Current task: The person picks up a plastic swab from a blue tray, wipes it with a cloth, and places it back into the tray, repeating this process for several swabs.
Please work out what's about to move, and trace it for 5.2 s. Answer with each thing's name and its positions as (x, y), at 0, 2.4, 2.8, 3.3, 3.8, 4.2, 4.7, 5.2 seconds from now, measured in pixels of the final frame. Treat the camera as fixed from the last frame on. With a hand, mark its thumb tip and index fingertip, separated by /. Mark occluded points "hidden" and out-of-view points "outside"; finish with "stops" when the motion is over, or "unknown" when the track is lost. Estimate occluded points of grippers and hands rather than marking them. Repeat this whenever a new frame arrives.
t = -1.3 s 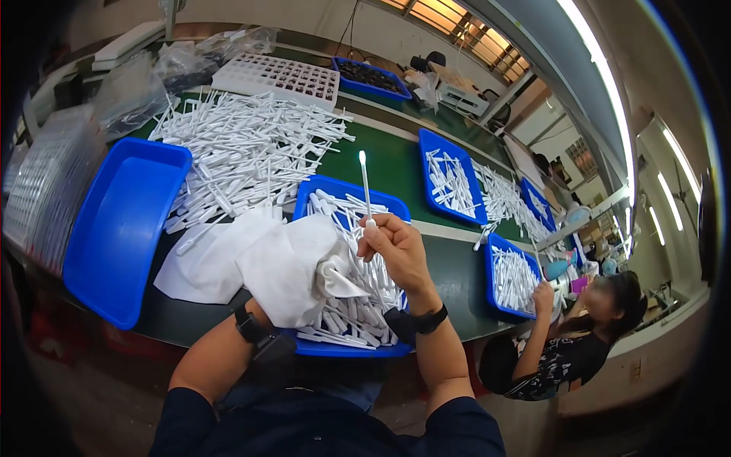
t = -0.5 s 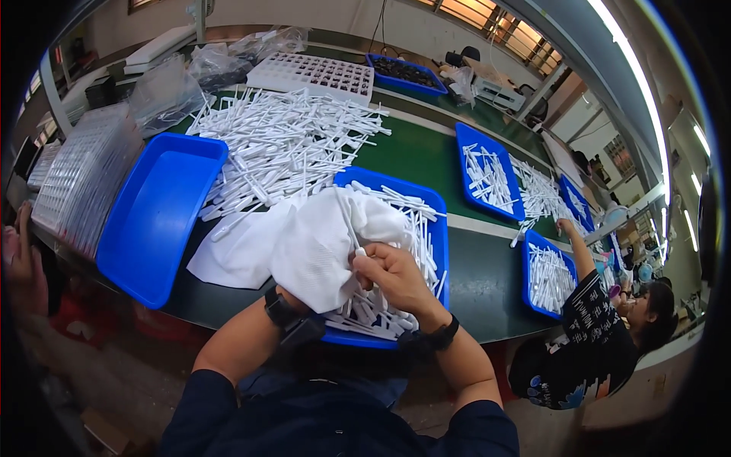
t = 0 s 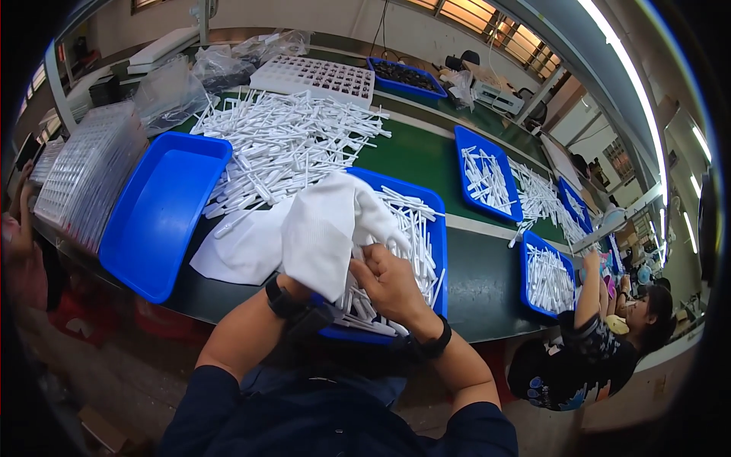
white wiping cloth: (331, 232) hidden (331, 261) (331, 261) (333, 240) (343, 240) (357, 280) (344, 273)
white plastic swab: hidden (359, 173) (411, 178) (411, 182) (357, 240) (366, 257) (414, 242) hidden
right hand: (355, 263)/(357, 256) (368, 193)/(370, 196) (406, 212)/(400, 211) (404, 217)/(398, 211) (371, 264)/(365, 262) (364, 269)/(365, 263) (419, 232)/(409, 239) (413, 195)/(415, 205)

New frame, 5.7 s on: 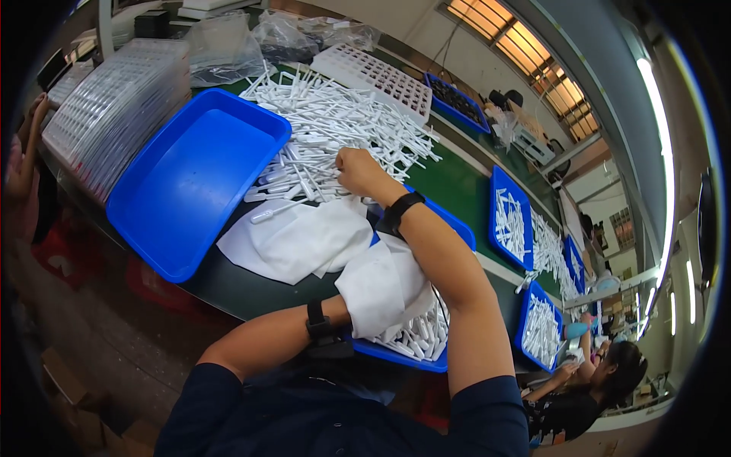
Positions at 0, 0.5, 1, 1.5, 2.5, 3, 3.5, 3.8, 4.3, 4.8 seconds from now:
white wiping cloth: (383, 286) (386, 281) (416, 256) (410, 260) (404, 252) (393, 241) (401, 291) (397, 293) (391, 288) (386, 296)
white plastic swab: hidden (434, 199) (475, 221) (471, 224) (430, 231) (445, 250) (460, 269) (464, 277) (463, 246) hidden
left hand: (423, 288)/(411, 283) (408, 299)/(401, 289) (446, 286)/(452, 249) (440, 281)/(456, 249) (429, 286)/(441, 248) (406, 265)/(408, 235) (439, 307)/(446, 291) (430, 306)/(433, 285) (425, 307)/(421, 280) (422, 303)/(417, 285)
right hand: (340, 172)/(339, 166) (468, 191)/(462, 193) (484, 242)/(475, 241) (473, 249)/(461, 247) (444, 265)/(431, 262) (417, 275)/(413, 270) (466, 266)/(455, 263) (483, 270)/(468, 270) (466, 247)/(466, 245) (349, 196)/(363, 195)

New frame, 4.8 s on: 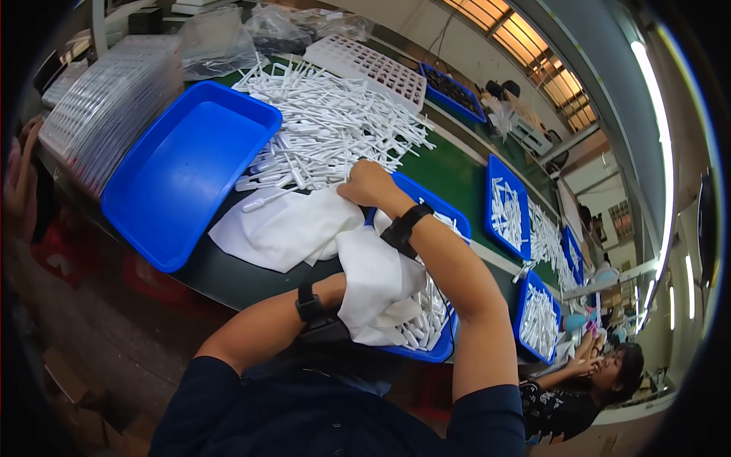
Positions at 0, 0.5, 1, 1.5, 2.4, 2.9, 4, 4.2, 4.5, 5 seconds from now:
white wiping cloth: (377, 286) (376, 279) (404, 261) (415, 253) (396, 250) (392, 269) (382, 282) (380, 290) (375, 286) (374, 271)
white plastic swab: hidden (455, 178) (479, 210) (462, 211) (437, 198) (471, 244) hidden hidden hidden hidden
white plastic swab: (264, 201) (264, 201) (264, 201) (264, 201) (264, 201) (264, 201) (264, 201) (247, 196) (334, 188) (461, 193)
left hand: (414, 293)/(409, 274) (417, 308)/(428, 266) (419, 312)/(446, 238) (435, 304)/(454, 228) (413, 256)/(418, 238) (414, 283)/(432, 262) (423, 269)/(424, 256) (414, 277)/(420, 262) (416, 283)/(421, 272) (398, 294)/(419, 269)
right hand: (343, 186)/(357, 185) (452, 203)/(443, 205) (471, 238)/(459, 237) (457, 248)/(445, 245) (433, 258)/(426, 254) (476, 238)/(461, 237) (261, 200)/(261, 196) (259, 209)/(257, 204) (334, 193)/(334, 181) (469, 215)/(462, 209)

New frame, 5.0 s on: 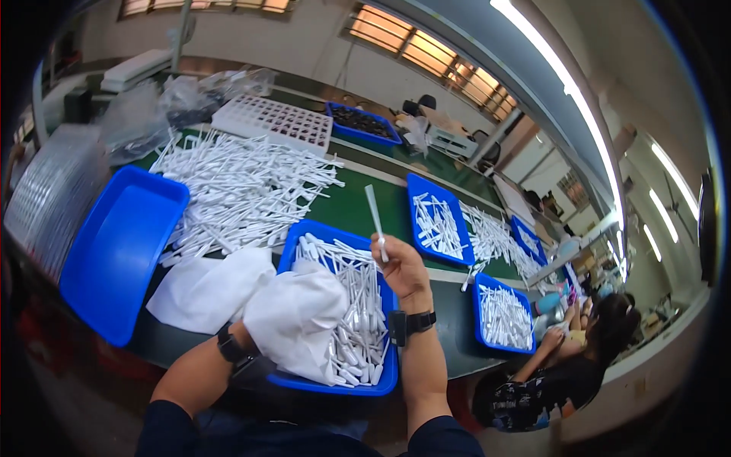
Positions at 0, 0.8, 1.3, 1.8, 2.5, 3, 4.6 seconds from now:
white wiping cloth: (297, 318) (315, 286) (304, 274) (317, 272) (308, 304) (302, 313) (314, 311)
white plastic swab: (376, 222) (386, 224) (362, 229) (338, 270) (374, 262) (371, 273) hidden
left hand: (327, 335)/(340, 307) (354, 323)/(342, 246) (322, 274)/(313, 244) (323, 277)/(326, 254) (330, 307)/(332, 284) (338, 323)/(342, 291) (332, 313)/(333, 303)
right hand: (390, 241)/(382, 237) (388, 250)/(379, 246) (375, 261)/(363, 255) (343, 279)/(336, 276) (372, 262)/(358, 265) (383, 253)/(375, 260) (423, 208)/(425, 211)

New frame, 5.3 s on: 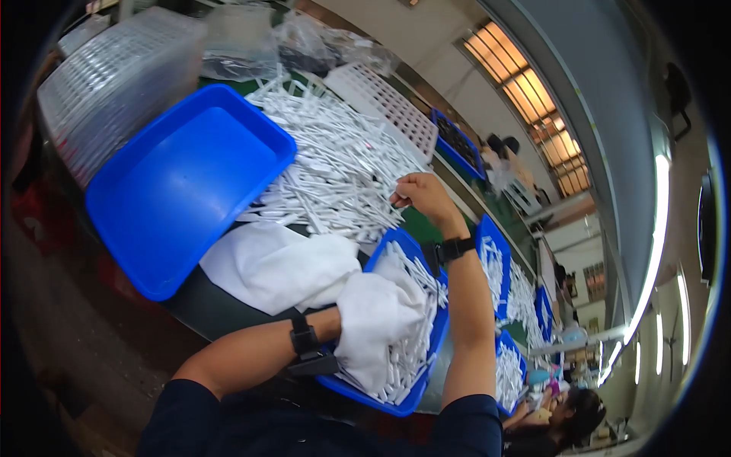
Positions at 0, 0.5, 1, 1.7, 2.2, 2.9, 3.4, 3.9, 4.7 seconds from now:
white wiping cloth: (379, 318) (377, 320) (409, 313) (387, 294) (372, 290) (369, 306) (361, 308) (370, 310) (383, 305)
white plastic swab: (394, 198) (475, 264) (456, 270) (410, 271) (426, 260) (426, 303) hidden hidden hidden
left hand: (406, 317)/(406, 312) (394, 352)/(424, 301) (418, 362)/(446, 291) (395, 297)/(404, 279) (393, 304)/(402, 281) (395, 330)/(400, 304) (377, 326)/(388, 293) (382, 335)/(383, 315) (411, 313)/(416, 292)
right hand: (401, 187)/(398, 191) (467, 291)/(459, 287) (451, 302)/(442, 297) (409, 311)/(402, 297) (441, 311)/(429, 303) (451, 290)/(441, 294) (369, 167)/(369, 167) (365, 158)/(371, 152) (476, 288)/(469, 281)

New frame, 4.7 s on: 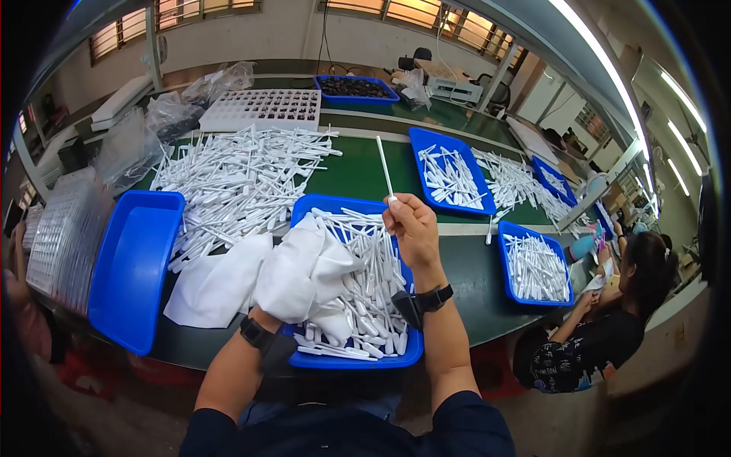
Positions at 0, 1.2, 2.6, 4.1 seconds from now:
white wiping cloth: (303, 274) (284, 238) (312, 293) (296, 274)
white plastic swab: (386, 174) (327, 256) hidden hidden
left hand: (338, 267)/(330, 245) (308, 252)/(312, 232) (339, 281)/(336, 280) (318, 263)/(322, 237)
right hand: (396, 204)/(387, 202) (351, 262)/(341, 253) (219, 196)/(225, 192) (346, 234)/(339, 233)

